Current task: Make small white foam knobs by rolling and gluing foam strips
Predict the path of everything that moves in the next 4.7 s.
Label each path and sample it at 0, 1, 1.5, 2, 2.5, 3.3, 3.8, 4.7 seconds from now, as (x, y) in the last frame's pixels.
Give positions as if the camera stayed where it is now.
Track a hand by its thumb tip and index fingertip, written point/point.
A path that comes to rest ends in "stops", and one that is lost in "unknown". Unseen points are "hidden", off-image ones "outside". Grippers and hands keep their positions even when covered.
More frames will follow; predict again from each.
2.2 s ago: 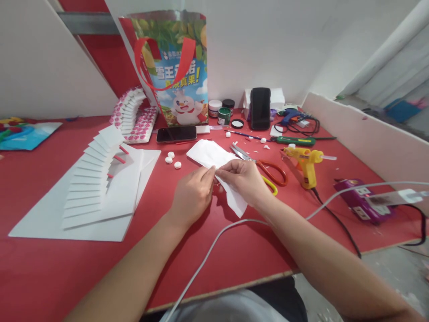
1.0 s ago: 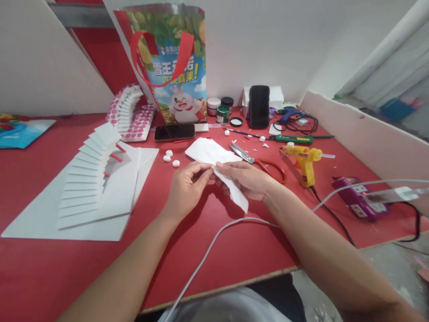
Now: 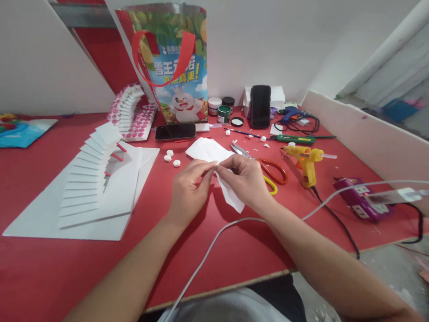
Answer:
white rolled paper strip: (229, 191) (236, 188) (229, 179) (218, 176) (217, 168) (232, 181) (223, 173) (219, 171)
right hand: (217, 167)/(220, 173) (221, 160)/(214, 174) (215, 168)/(219, 171) (213, 167)/(215, 175) (218, 167)/(217, 173) (224, 162)/(213, 169) (214, 166)/(215, 170) (219, 169)/(220, 177)

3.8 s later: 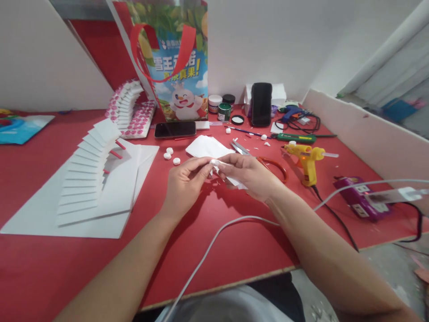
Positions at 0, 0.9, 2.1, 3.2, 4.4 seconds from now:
right hand: (215, 164)/(215, 168) (219, 167)/(221, 176) (220, 165)/(221, 177) (214, 167)/(212, 166) (217, 166)/(214, 172)

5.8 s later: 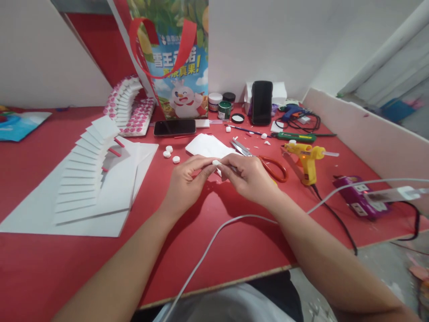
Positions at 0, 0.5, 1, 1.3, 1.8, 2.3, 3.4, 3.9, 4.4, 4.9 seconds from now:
white rolled paper strip: (217, 166) (215, 163) (219, 167) (223, 167) (208, 162) (211, 169) (224, 174) (221, 169) (218, 171) (223, 172)
left hand: (217, 165)/(223, 165) (214, 164)/(216, 160) (218, 168)/(221, 165) (215, 163)/(219, 162) (208, 174)/(207, 169) (216, 172)/(214, 172) (213, 166)/(219, 166) stops
right hand: (218, 165)/(221, 177) (217, 164)/(217, 173) (220, 170)/(220, 177) (226, 146)/(224, 173) (221, 163)/(216, 159) (222, 160)/(219, 159) (221, 159)/(219, 170) (217, 164)/(220, 164) (217, 165)/(223, 168) (220, 159)/(217, 167)

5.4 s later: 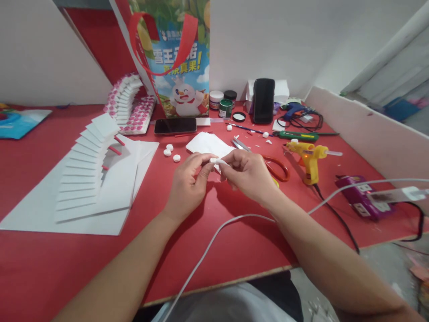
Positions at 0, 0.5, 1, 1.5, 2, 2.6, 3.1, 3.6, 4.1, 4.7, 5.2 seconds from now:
white rolled paper strip: (217, 164) (215, 164) (217, 161) (217, 164) (217, 163) (215, 162) (218, 161) (214, 162) (198, 163) (215, 168) (216, 165)
left hand: (213, 163)/(219, 161) (213, 161)/(218, 161) (214, 166)/(222, 154) (216, 166)/(221, 156) (211, 161)/(214, 158) (215, 163)/(218, 162) (214, 165)/(221, 155) (218, 162)/(220, 159) (204, 173)/(207, 163) (213, 163)/(216, 161) (214, 161)/(217, 162)
right hand: (217, 166)/(222, 171) (217, 163)/(221, 174) (218, 162)/(217, 169) (221, 167)/(218, 174) (211, 169)/(218, 165) (215, 163)/(221, 172) (221, 163)/(220, 170) (215, 167)/(218, 174) (233, 146)/(226, 159) (224, 155)/(226, 166) (217, 160)/(224, 163)

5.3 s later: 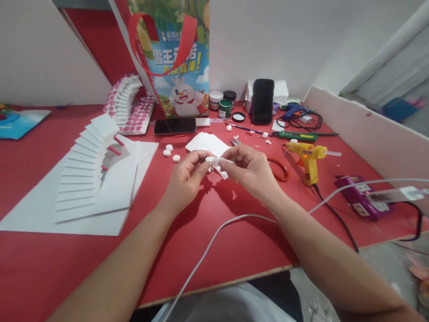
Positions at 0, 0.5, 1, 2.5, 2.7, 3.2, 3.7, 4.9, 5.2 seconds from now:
right hand: (216, 161)/(222, 163) (217, 163)/(223, 168) (221, 154)/(219, 167) (217, 161)/(223, 158) (217, 163)/(215, 164) (218, 152)/(215, 160) (216, 161)/(218, 170) (223, 166)/(220, 173) (222, 169)/(218, 173)

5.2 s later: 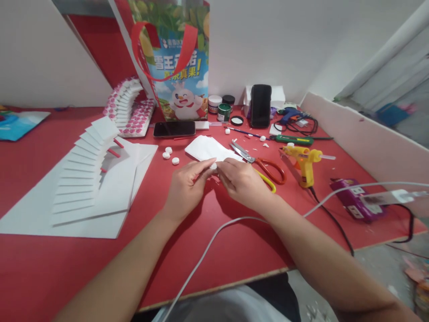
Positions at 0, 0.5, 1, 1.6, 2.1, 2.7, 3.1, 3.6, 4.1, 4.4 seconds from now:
white rolled paper strip: (214, 166) (213, 168) (214, 169) (214, 170) (212, 170) (214, 169) (196, 169) (204, 171) (204, 161) (209, 160)
left hand: (214, 170)/(219, 163) (213, 170)/(218, 166) (215, 170)/(218, 171) (217, 171)/(219, 170) (216, 172)/(214, 172) (216, 168)/(218, 168) (200, 172)/(197, 174) (205, 170)/(207, 172) (205, 164)/(205, 165) (208, 159)/(208, 161)
right hand: (221, 172)/(217, 175) (221, 175)/(218, 176) (222, 171)/(218, 177) (221, 170)/(220, 178) (222, 174)/(213, 179) (219, 167)/(221, 177) (237, 154)/(231, 156) (230, 163)/(232, 174) (298, 167)/(310, 179) (290, 160)/(295, 167)

